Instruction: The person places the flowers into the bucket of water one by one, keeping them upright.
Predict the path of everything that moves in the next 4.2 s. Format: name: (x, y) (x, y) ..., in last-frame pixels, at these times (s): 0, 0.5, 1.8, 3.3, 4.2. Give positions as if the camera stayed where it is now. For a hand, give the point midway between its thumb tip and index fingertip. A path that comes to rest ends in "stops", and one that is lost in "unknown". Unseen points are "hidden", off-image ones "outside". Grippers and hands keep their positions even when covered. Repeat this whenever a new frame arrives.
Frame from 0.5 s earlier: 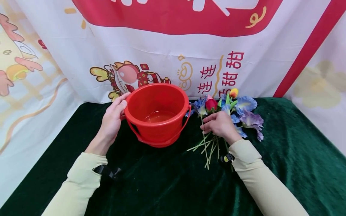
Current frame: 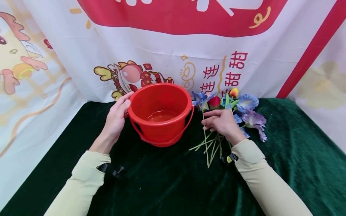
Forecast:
blue iris flower: (202, 104) (204, 96) (177, 61) (146, 85) (146, 85)
right hand: (200, 118) (200, 109) (170, 77) (161, 85) (204, 111)

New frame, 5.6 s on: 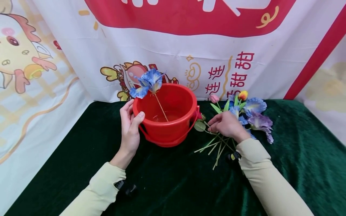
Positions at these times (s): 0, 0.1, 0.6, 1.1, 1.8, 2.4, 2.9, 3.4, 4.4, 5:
red rose: (202, 119) (203, 117) (206, 104) (206, 90) (188, 57) (163, 72) (163, 81) stops
right hand: (206, 127) (206, 125) (208, 113) (206, 98) (181, 68) (164, 86) (165, 86) (207, 83) (224, 111) (229, 112)

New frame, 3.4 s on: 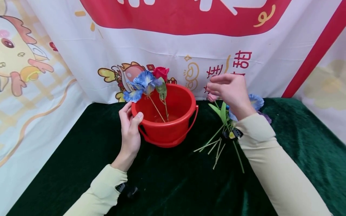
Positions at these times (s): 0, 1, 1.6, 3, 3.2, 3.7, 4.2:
yellow-orange tulip: (240, 95) (240, 95) (240, 95) (239, 98) (238, 96) (235, 94) (235, 80)
right hand: (205, 82) (223, 110) (228, 111) (230, 106) (230, 108) (228, 109) (225, 102)

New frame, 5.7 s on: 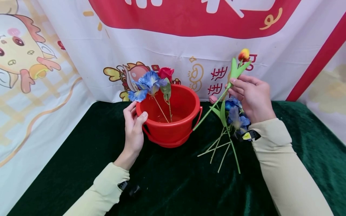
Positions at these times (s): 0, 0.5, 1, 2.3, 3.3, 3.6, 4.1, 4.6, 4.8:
yellow-orange tulip: (244, 56) (235, 48) (182, 48) (174, 55) (177, 60) stops
right hand: (230, 76) (212, 75) (186, 82) (180, 87) (230, 100) (226, 109) (219, 118) (216, 122) (216, 122)

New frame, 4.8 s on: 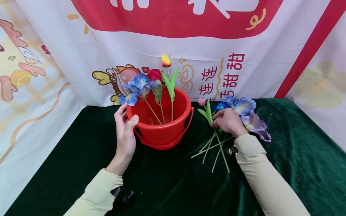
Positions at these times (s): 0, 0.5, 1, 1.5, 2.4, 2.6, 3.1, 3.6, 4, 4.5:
pink tulip: (201, 102) (203, 82) (219, 71) (223, 74) (210, 42) (193, 39) (170, 46) (168, 53) stops
right hand: (208, 122) (209, 110) (213, 103) (212, 101) (191, 79) (183, 81) (176, 87) (189, 87) (216, 95) (232, 111)

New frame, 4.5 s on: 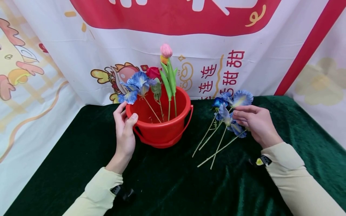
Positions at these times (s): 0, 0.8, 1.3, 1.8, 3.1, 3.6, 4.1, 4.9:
purple iris flower: (255, 124) (253, 125) (253, 119) (253, 98) (212, 48) (188, 53) (176, 63) (183, 70)
right hand: (231, 110) (236, 137) (232, 132) (234, 111) (196, 72) (182, 78) (176, 87) (206, 87)

